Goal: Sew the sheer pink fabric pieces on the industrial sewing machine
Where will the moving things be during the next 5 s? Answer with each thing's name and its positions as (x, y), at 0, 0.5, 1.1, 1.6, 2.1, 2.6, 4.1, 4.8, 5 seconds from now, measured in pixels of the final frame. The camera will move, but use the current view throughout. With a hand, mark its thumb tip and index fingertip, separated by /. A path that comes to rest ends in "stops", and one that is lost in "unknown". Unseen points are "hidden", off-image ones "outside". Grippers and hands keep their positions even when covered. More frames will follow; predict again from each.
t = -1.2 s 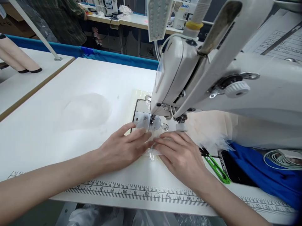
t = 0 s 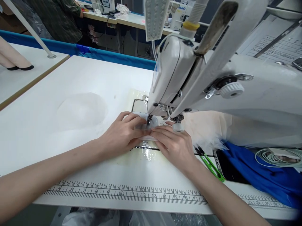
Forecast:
sheer pink fabric piece: (149, 132) (149, 131) (148, 127) (148, 124) (148, 122) (147, 129) (149, 132) (149, 134) (149, 135)
left hand: (144, 134)/(151, 133) (143, 139)/(151, 133) (142, 131)/(148, 129) (143, 129)/(148, 126) (143, 128)/(149, 125) (143, 131)/(142, 130) (148, 140)/(150, 126) (142, 142)/(150, 135) (140, 144)/(148, 138)
right hand: (157, 135)/(151, 135) (157, 137)/(152, 138) (158, 133)/(151, 132) (158, 131)/(150, 128) (159, 131)/(150, 125) (163, 134)/(148, 129) (155, 133)/(153, 122) (156, 142)/(151, 139) (155, 144)/(151, 142)

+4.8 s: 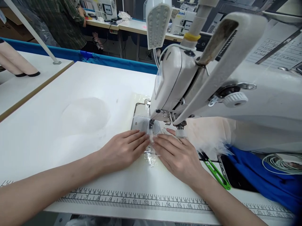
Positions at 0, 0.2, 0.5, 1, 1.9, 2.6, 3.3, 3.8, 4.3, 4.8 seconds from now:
sheer pink fabric piece: (151, 139) (151, 140) (151, 139) (152, 137) (152, 138) (151, 136) (149, 132) (148, 129) (132, 152) (144, 160)
left hand: (145, 148)/(152, 140) (143, 149)/(150, 143) (143, 148)/(150, 142) (141, 136)/(153, 130) (144, 147)/(153, 141) (144, 147)/(151, 141) (146, 141)/(149, 132) (146, 135)/(148, 123) (152, 192)/(151, 178) (138, 142)/(129, 135)
right hand: (159, 147)/(153, 145) (157, 149)/(153, 148) (157, 148)/(153, 146) (162, 137)/(156, 136) (159, 147)/(153, 147) (157, 145)/(152, 143) (155, 138)/(153, 135) (156, 138)/(154, 130) (150, 158)/(139, 157) (169, 141)/(161, 143)

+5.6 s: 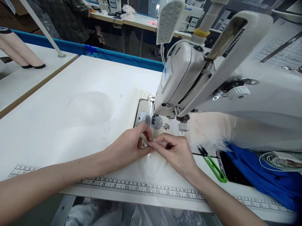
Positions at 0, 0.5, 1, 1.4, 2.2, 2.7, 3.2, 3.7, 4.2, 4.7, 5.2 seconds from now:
sheer pink fabric piece: (151, 154) (151, 153) (151, 153) (151, 152) (151, 153) (151, 158) (156, 167) (154, 148) (155, 141) (155, 140) (156, 135)
left hand: (153, 148)/(148, 140) (146, 140)/(151, 142) (149, 139)/(152, 141) (148, 139)/(151, 141) (150, 140)/(147, 142) (148, 142)/(157, 137) (152, 155)/(149, 158) (146, 138)/(151, 139) (149, 141)/(156, 136) (149, 137)/(156, 132) (151, 138)/(155, 131)
right hand: (150, 142)/(153, 148) (158, 144)/(152, 148) (156, 145)/(152, 143) (157, 146)/(153, 143) (157, 147)/(153, 145) (161, 152)/(155, 152) (161, 155)/(161, 162) (156, 134)/(153, 135) (158, 131)/(153, 122) (167, 135)/(158, 128) (164, 133)/(158, 123)

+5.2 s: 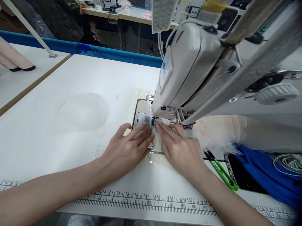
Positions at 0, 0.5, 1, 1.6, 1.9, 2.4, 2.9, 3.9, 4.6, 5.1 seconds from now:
sheer pink fabric piece: (156, 140) (156, 139) (158, 137) (157, 138) (157, 133) (155, 140) (154, 136) (153, 132) (153, 130) (153, 128)
left hand: (150, 143)/(155, 135) (151, 143)/(155, 134) (151, 139)/(154, 130) (151, 142)/(155, 135) (151, 129)/(153, 134) (148, 145)/(156, 140) (148, 140)/(155, 135) (148, 136)/(153, 131) (148, 134)/(154, 128) (149, 136)/(153, 127)
right hand: (165, 137)/(158, 126) (165, 135)/(158, 125) (166, 133)/(158, 122) (163, 140)/(160, 141) (162, 136)/(158, 133) (163, 143)/(156, 142) (168, 138)/(157, 139) (168, 136)/(156, 131) (169, 133)/(157, 126) (164, 139)/(158, 122)

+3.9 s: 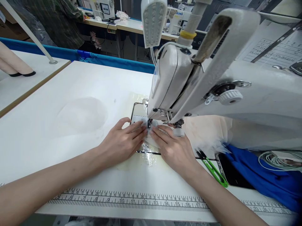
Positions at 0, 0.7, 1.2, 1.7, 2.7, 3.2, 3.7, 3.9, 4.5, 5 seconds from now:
left hand: (144, 137)/(149, 132) (144, 135)/(150, 130) (145, 137)/(149, 129) (148, 149)/(150, 133) (150, 148)/(151, 132) (149, 148)/(151, 132) (145, 143)/(151, 134) (143, 140)/(148, 136) (150, 129)/(149, 128) (142, 143)/(149, 137)
right hand: (163, 137)/(151, 132) (164, 135)/(152, 128) (159, 140)/(153, 124) (171, 139)/(156, 131) (165, 140)/(152, 130) (164, 139)/(152, 131) (161, 136)/(151, 131) (159, 135)/(150, 136) (156, 129)/(153, 129) (151, 143)/(150, 139)

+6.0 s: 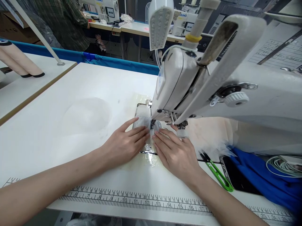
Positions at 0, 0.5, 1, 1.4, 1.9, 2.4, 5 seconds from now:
sheer pink fabric piece: (151, 132) (151, 130) (149, 127) (150, 125) (144, 126) (98, 181) (88, 128)
left hand: (146, 141)/(151, 136) (146, 140)/(150, 135) (147, 139)/(151, 129) (147, 134)/(152, 126) (136, 125)/(140, 127) (117, 137)/(126, 135) (151, 166)/(175, 172)
right hand: (157, 142)/(154, 137) (155, 141)/(152, 135) (154, 137)/(153, 130) (158, 136)/(158, 129) (164, 138)/(154, 128) (131, 145)/(131, 157) (229, 136)/(221, 130)

